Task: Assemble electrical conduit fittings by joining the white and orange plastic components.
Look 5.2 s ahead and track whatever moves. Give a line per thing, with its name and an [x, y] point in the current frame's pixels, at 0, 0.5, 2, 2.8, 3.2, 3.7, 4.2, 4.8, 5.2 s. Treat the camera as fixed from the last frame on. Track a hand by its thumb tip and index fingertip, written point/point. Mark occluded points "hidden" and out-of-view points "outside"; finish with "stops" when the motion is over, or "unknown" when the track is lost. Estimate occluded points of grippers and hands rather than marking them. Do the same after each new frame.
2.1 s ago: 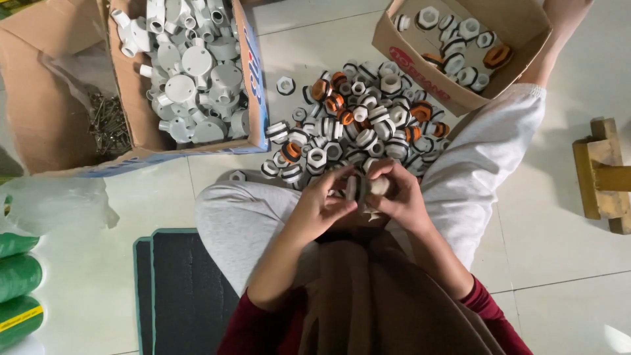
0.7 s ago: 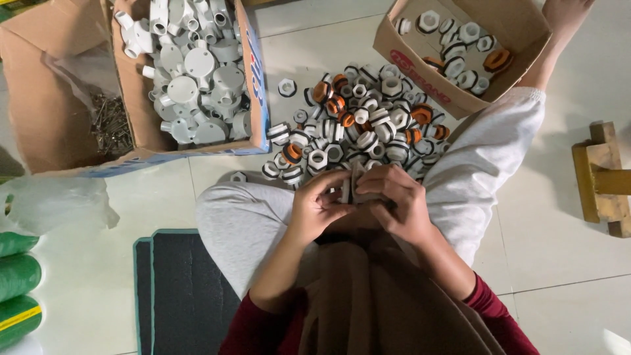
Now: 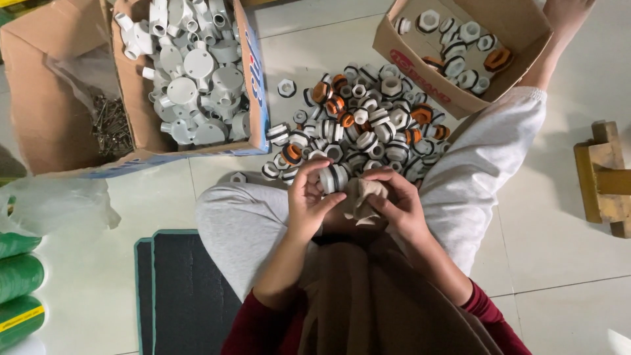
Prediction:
beige cloth rag: [364, 198] [369, 183] [382, 186] [384, 193] [373, 199] [389, 189] [385, 199] [382, 191] [362, 194]
white fitting with black gaskets: [334, 178] [338, 182] [349, 182] [342, 179] [344, 187] [357, 201] [357, 200] [352, 194] [347, 201]
left hand: [344, 195]/[325, 165] [353, 198]/[333, 162] [351, 199]/[341, 172] [331, 190]/[335, 167] [353, 206]/[336, 173] [368, 221]/[360, 187] [359, 215]/[355, 181] [363, 216]/[353, 179] [341, 187]/[346, 184]
right hand: [368, 198]/[365, 179] [371, 197]/[369, 186] [378, 186]/[372, 179] [381, 196]/[380, 182] [364, 202]/[363, 191] [382, 188]/[385, 174] [387, 191]/[372, 181] [371, 200]/[378, 175] [356, 207]/[371, 207]

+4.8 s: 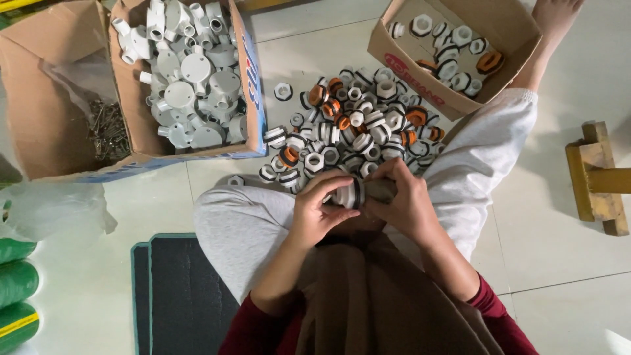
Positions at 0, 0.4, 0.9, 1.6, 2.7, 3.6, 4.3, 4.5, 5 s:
beige cloth rag: [380, 190] [360, 193] [369, 185] [357, 184] [362, 205] [452, 124] [422, 125] [387, 146] [360, 185]
white fitting with black gaskets: [350, 193] [345, 201] [338, 211] [346, 207] [341, 176] [442, 91] hidden hidden hidden
left hand: [361, 216]/[351, 179] [339, 187]/[344, 184] [340, 190]/[354, 207] [342, 185]/[351, 195] [336, 180]/[334, 163] [450, 95]/[451, 77] [420, 141]/[418, 111] [354, 177]/[355, 152] [312, 202]/[314, 179]
right hand: [368, 199]/[376, 175] [354, 206]/[369, 206] [375, 201]/[374, 208] [364, 196]/[351, 194] [360, 199]/[355, 185] [478, 118]/[474, 115] [437, 124]/[438, 105] [396, 159]/[397, 127] [378, 180]/[366, 171]

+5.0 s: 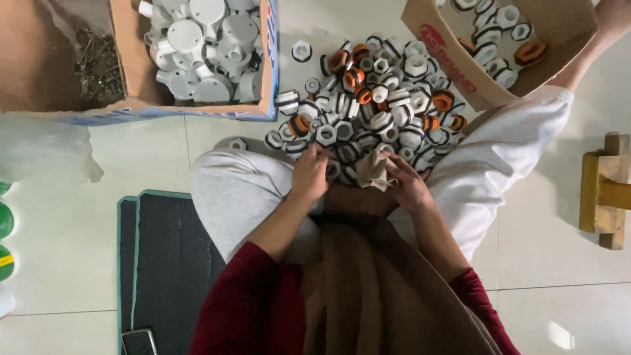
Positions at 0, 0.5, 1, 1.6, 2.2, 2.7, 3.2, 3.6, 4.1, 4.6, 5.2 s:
white fitting with black gaskets: [331, 170] [340, 160] [348, 165] [347, 171] [352, 164] [339, 159] [347, 169] [346, 174] [349, 165] [348, 157] [345, 155]
left hand: [320, 180]/[326, 156] [341, 175]/[344, 145] [354, 178]/[353, 150] [348, 170]/[348, 161] [354, 179]/[354, 143] [344, 157]/[338, 150] [344, 182]/[350, 153] [347, 162]/[351, 169] [348, 167]/[349, 156] [349, 172]/[343, 143] [349, 169]/[338, 144]
right hand: [393, 166]/[382, 155] [369, 173]/[372, 162] [365, 175]/[366, 161] [357, 178]/[363, 167] [363, 173]/[370, 162] [372, 175]/[368, 168] [362, 175]/[364, 161] [357, 171]/[356, 170] [364, 171]/[363, 166] [373, 163]/[369, 156] [358, 169]/[355, 166]

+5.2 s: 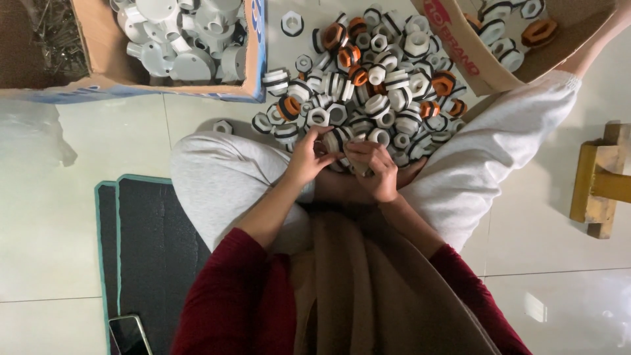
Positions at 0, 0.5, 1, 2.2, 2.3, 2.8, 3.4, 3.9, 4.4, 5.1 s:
beige cloth rag: [359, 160] [360, 157] [361, 162] [366, 151] [368, 151] [356, 158] [363, 152] [366, 152] [362, 161] [360, 165]
white fitting with black gaskets: [337, 140] [338, 145] [336, 134] [341, 154] [341, 151] [329, 142] [340, 152] [344, 152] [337, 141] [338, 144]
left hand: [341, 154]/[330, 128] [345, 156]/[332, 131] [329, 139]/[325, 124] [342, 154]/[345, 137] [342, 157]/[345, 136] [341, 155]/[335, 126] [347, 172]/[347, 135] [352, 172]/[349, 135] [343, 152]/[335, 123] [346, 159]/[337, 123]
right hand: [350, 157]/[347, 154] [352, 154]/[347, 153] [356, 161]/[355, 153] [368, 149]/[357, 137] [372, 152]/[361, 139] [355, 163]/[343, 158] [363, 155]/[355, 144] [364, 155]/[358, 141] [358, 160]/[356, 150] [358, 163]/[353, 154]

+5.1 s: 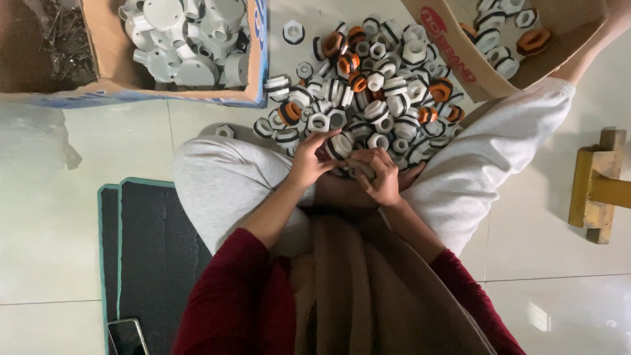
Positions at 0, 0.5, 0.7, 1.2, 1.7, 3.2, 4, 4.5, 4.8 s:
beige cloth rag: [361, 168] [363, 164] [363, 163] [367, 164] [366, 164] [366, 165] [373, 152] [374, 152] [358, 158]
white fitting with black gaskets: [339, 147] [341, 143] [342, 144] [348, 150] [345, 144] [343, 154] [351, 156] [347, 151] [340, 148]
left hand: [346, 162]/[338, 126] [344, 156]/[332, 122] [347, 160]/[336, 128] [344, 161]/[345, 135] [340, 155]/[335, 133] [346, 163]/[343, 141] [346, 166]/[350, 141] [341, 154]/[347, 136] [340, 143]/[344, 134]
right hand: [359, 166]/[354, 156] [368, 160]/[362, 149] [366, 160]/[362, 148] [367, 159]/[369, 148] [363, 161]/[367, 150] [362, 161]/[367, 151] [372, 152]/[369, 142] [373, 155]/[373, 140] [355, 167]/[352, 166]

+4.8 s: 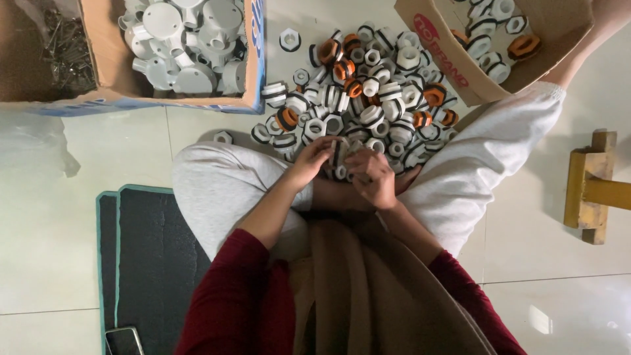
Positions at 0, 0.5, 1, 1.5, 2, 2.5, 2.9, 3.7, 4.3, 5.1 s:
beige cloth rag: [355, 163] [358, 166] [401, 152] [493, 96] [447, 98] [367, 154] [346, 163] [365, 155] [357, 163] [364, 144]
white fitting with black gaskets: [337, 153] [338, 153] [369, 135] [481, 65] [493, 50] stops
white fitting with black gaskets: [314, 129] [314, 129] [314, 129] [314, 129] [314, 129] [314, 129] [318, 135] [344, 149] [336, 165] [335, 146]
left hand: [336, 148]/[341, 139] [332, 144]/[338, 141] [368, 123]/[375, 118] [521, 54]/[510, 43] [437, 114]/[439, 93] [320, 162]/[326, 129] [324, 148]/[314, 122] [339, 160]/[351, 137] [339, 155]/[344, 146] [331, 128]/[331, 135]
right hand: [352, 172]/[349, 170] [352, 169]/[354, 159] [416, 148]/[411, 140] [526, 91]/[512, 90] [467, 105]/[470, 86] [379, 163]/[379, 141] [345, 172]/[351, 149] [358, 153]/[364, 142] [351, 164]/[345, 165] [370, 147]/[362, 135]

